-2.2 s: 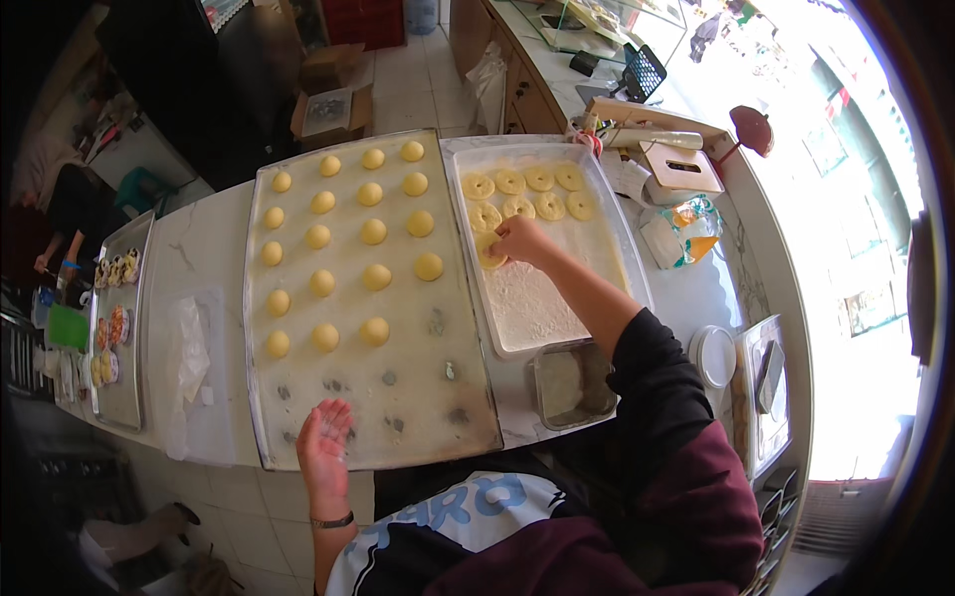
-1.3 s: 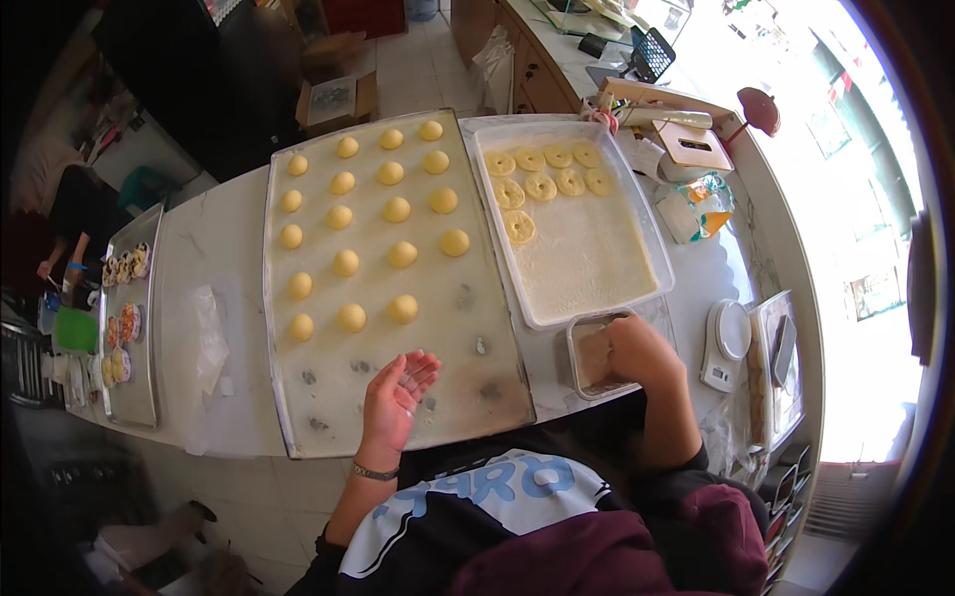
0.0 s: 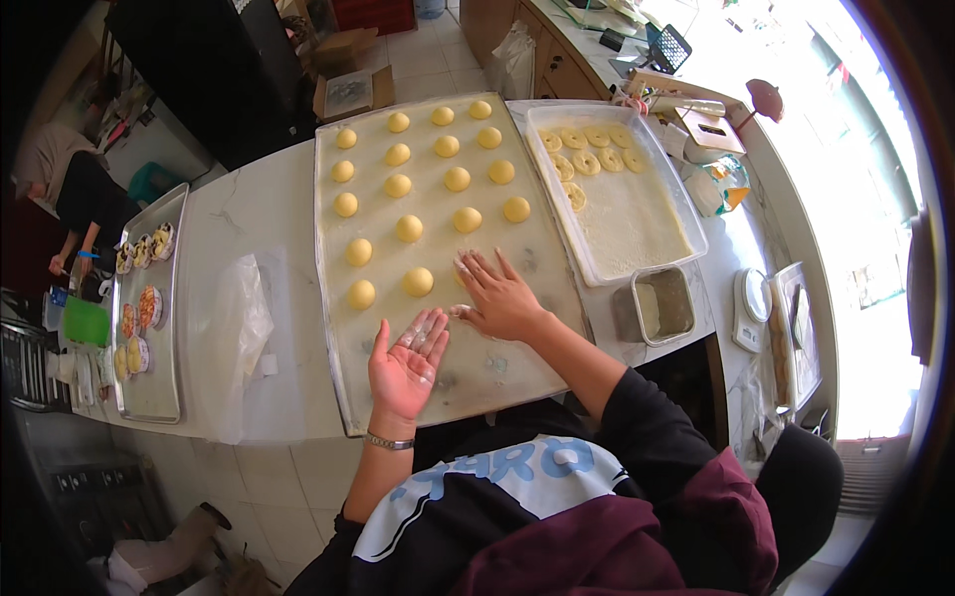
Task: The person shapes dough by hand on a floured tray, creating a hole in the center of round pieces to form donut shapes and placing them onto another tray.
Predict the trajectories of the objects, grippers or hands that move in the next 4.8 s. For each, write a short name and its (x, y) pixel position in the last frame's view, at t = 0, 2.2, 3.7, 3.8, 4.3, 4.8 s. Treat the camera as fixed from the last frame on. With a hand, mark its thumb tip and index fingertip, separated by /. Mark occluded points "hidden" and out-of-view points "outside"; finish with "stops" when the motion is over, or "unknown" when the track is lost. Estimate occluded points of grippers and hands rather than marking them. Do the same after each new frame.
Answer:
yellow dough piece: (470, 277) (462, 310) (540, 338) (539, 335) (546, 342) (596, 329)
left hand: (382, 321)/(427, 312) (466, 313)/(474, 306) (531, 319)/(527, 304) (524, 319)/(519, 305) (510, 327)/(510, 318) (564, 304)/(563, 302)
right hand: (455, 309)/(462, 258) (490, 331)/(479, 308) (550, 322)/(537, 305) (554, 317)/(542, 301) (552, 334)/(538, 312) (597, 313)/(585, 297)

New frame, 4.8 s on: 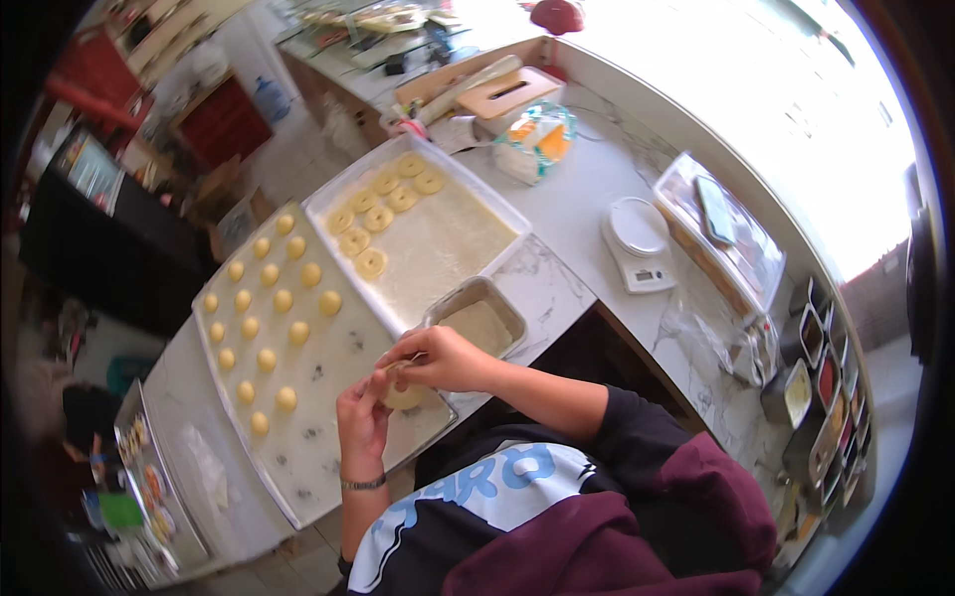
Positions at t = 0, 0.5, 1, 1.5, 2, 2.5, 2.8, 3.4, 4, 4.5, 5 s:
yellow dough piece: (403, 389) (374, 399) (364, 402) (366, 402) (371, 403) (369, 404) (368, 382) (406, 238) (393, 241) stops
left hand: (375, 376)/(385, 369) (354, 395)/(363, 390) (342, 397)/(353, 391) (349, 394)/(359, 389) (353, 397)/(360, 388) (355, 399)/(363, 394) (342, 382)/(353, 368) (317, 419)/(326, 411) (317, 414)/(327, 406) (318, 404)/(353, 383) (273, 483)/(292, 448)
right hand: (400, 373)/(385, 363) (381, 385)/(365, 373) (371, 392)/(355, 378) (373, 392)/(357, 380) (374, 391)/(355, 376) (374, 391)/(356, 375) (370, 381)/(360, 369) (405, 240)/(404, 236) (496, 310)/(489, 310) (402, 393)/(393, 357) (309, 423)/(288, 391)

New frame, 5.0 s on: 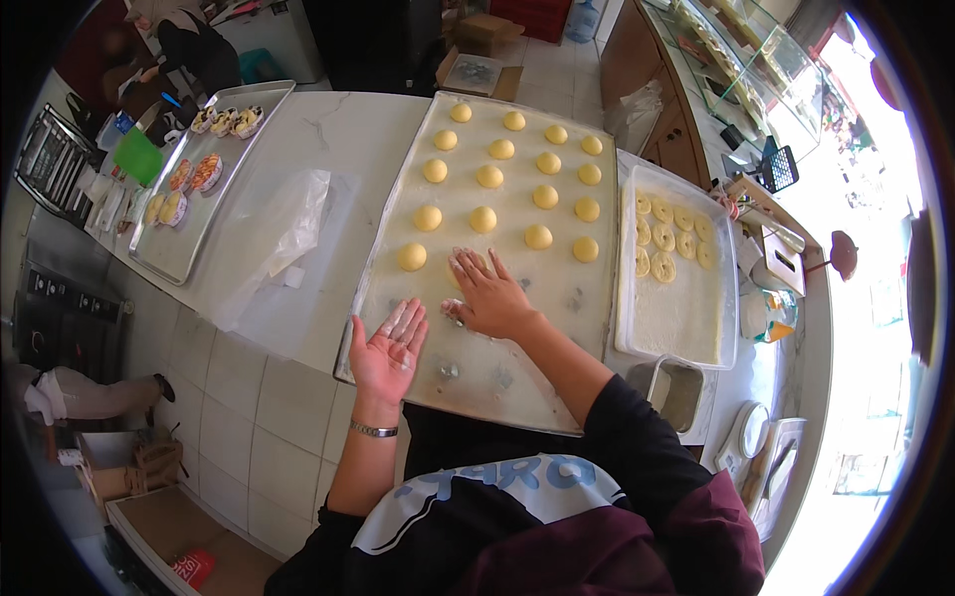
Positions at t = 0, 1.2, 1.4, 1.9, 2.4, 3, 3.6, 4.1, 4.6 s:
yellow dough piece: (464, 270) (471, 273) (456, 299) (517, 316) (546, 337) (540, 350) (542, 355) (550, 364) (548, 373)
left hand: (353, 313)/(405, 304) (393, 319)/(425, 314) (427, 312)/(447, 311) (505, 313)/(515, 312) (541, 334)/(539, 311) (538, 338)/(542, 326) (534, 335)/(537, 328) (542, 342)/(544, 337) (546, 347)/(544, 352)
right hand: (449, 302)/(456, 257) (476, 290)/(476, 269) (462, 318)/(466, 294) (520, 353)/(521, 324) (559, 346)/(557, 321) (563, 355)/(557, 332) (564, 350)/(554, 330) (571, 359)/(562, 337) (563, 370)/(557, 342)

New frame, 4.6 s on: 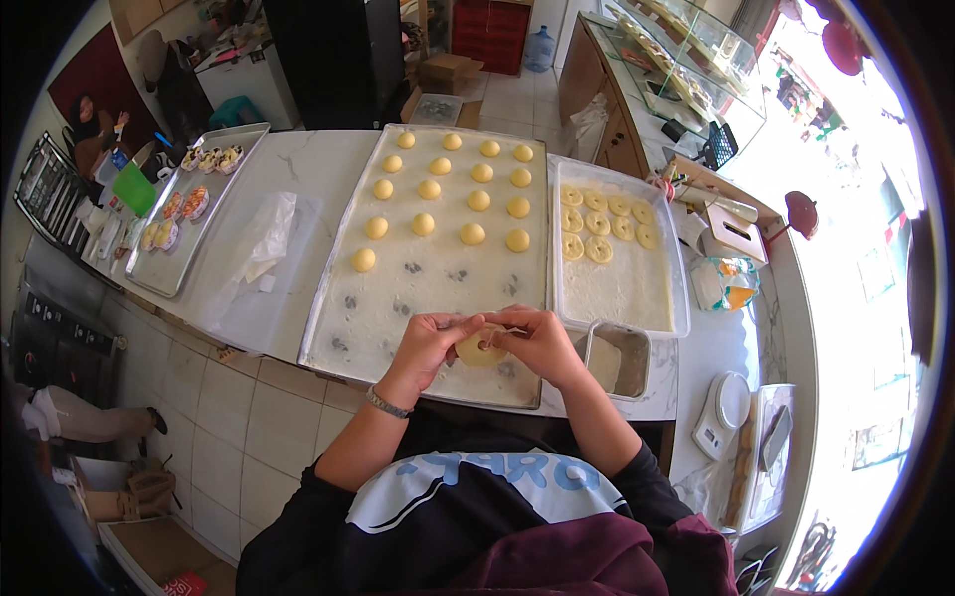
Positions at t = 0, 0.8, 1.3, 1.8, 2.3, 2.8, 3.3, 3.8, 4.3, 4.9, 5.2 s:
yellow dough piece: (480, 344) (499, 319) (528, 313) (629, 260) (619, 260) (618, 257) (624, 257) stops
left hand: (476, 320)/(479, 328) (505, 367)/(499, 283) (514, 355)/(508, 282) (424, 313)/(420, 304) (412, 318)/(410, 314) (419, 310)/(420, 307) unknown
right hand: (492, 337)/(486, 314) (524, 301)/(502, 302) (548, 300)/(526, 293) (628, 259)/(622, 250) (633, 255)/(631, 243) (629, 276)/(619, 261) (634, 276)/(627, 260) (597, 378)/(596, 378) (455, 337)/(460, 304) (361, 299)/(360, 261) (366, 290)/(360, 259)

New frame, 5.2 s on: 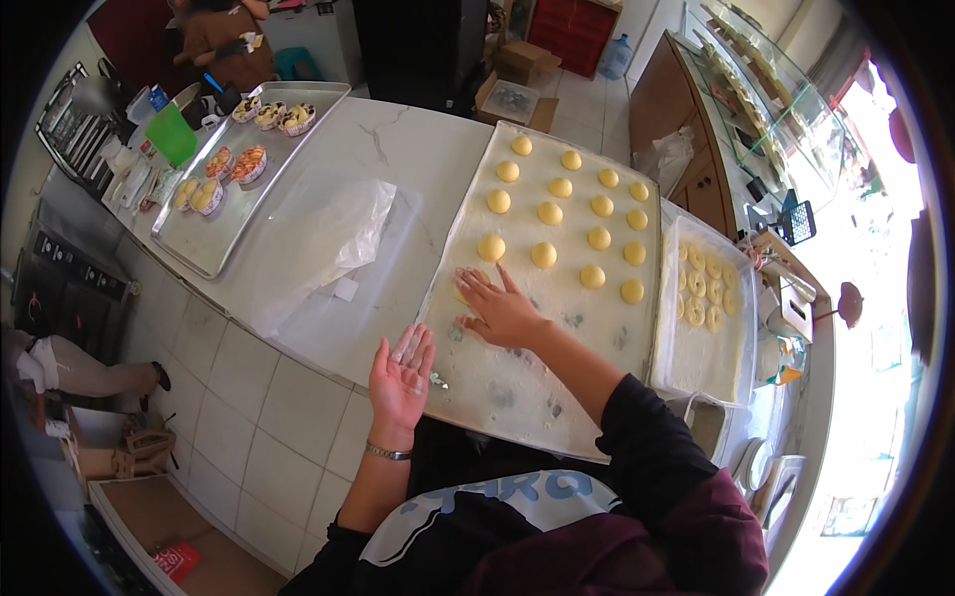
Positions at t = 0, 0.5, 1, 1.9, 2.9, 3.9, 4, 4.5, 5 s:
yellow dough piece: (472, 286) (472, 289) (466, 303) (592, 355) (598, 389) (604, 398) (607, 392) (617, 392) (630, 393)
left hand: (382, 340)/(412, 327) (392, 342)/(421, 329) (437, 325)/(456, 321) (586, 357)/(580, 338) (590, 379)/(587, 366) (606, 378)/(604, 376) (608, 377)/(606, 376) (623, 377)/(619, 376) (645, 373)/(639, 374)
right hand: (466, 314)/(463, 277) (490, 292)/(480, 288) (471, 319)/(472, 294) (602, 364)/(602, 342) (617, 388)/(609, 367) (624, 392)/(615, 372) (627, 388)/(618, 368) (638, 393)/(632, 369) (648, 394)/(642, 365)

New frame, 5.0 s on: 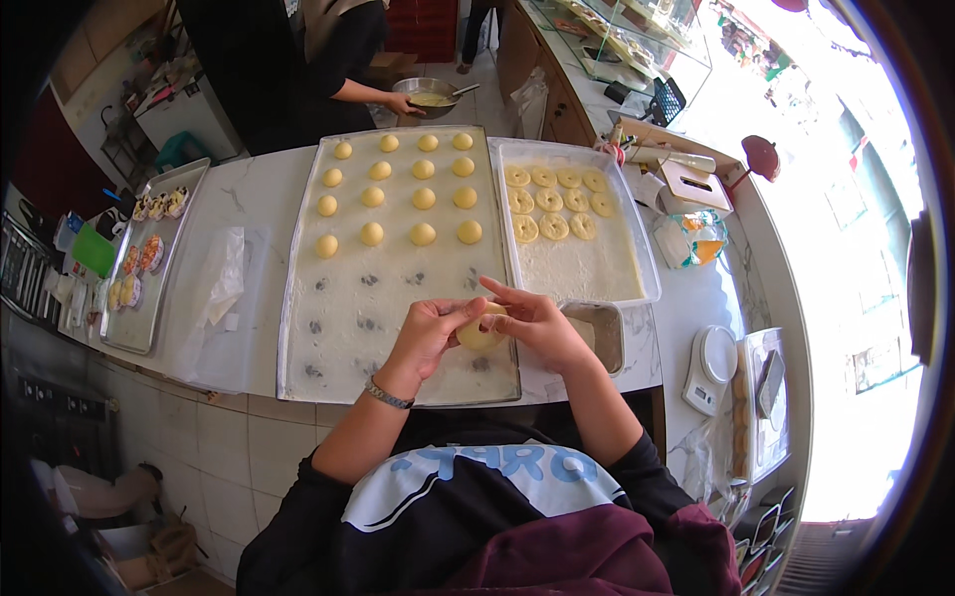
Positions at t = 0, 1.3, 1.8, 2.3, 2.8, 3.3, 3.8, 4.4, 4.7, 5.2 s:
yellow dough piece: (480, 326) (628, 238) (603, 235) (610, 228) stops
yellow dough piece: (469, 231) (469, 231) (469, 231) (469, 231) (469, 231) (469, 231) (476, 233) (477, 236) (475, 237) (462, 251)
left hand: (476, 300)/(483, 305) (449, 326)/(410, 280) (416, 331)/(387, 301) (422, 324)/(405, 297) (417, 318)/(422, 306) (345, 299)/(409, 299) (301, 329)/(346, 323) (290, 339)/(322, 329) (297, 336)/(328, 327) (372, 313)/(404, 320)
right hand: (491, 319)/(481, 295) (623, 235)/(618, 232) (607, 234)/(606, 225) (602, 330)/(589, 326) (583, 361)/(579, 351) (438, 272)/(468, 240) (451, 249)/(476, 223) (496, 244)/(485, 234) (488, 247)/(480, 241) (455, 262)/(469, 254)

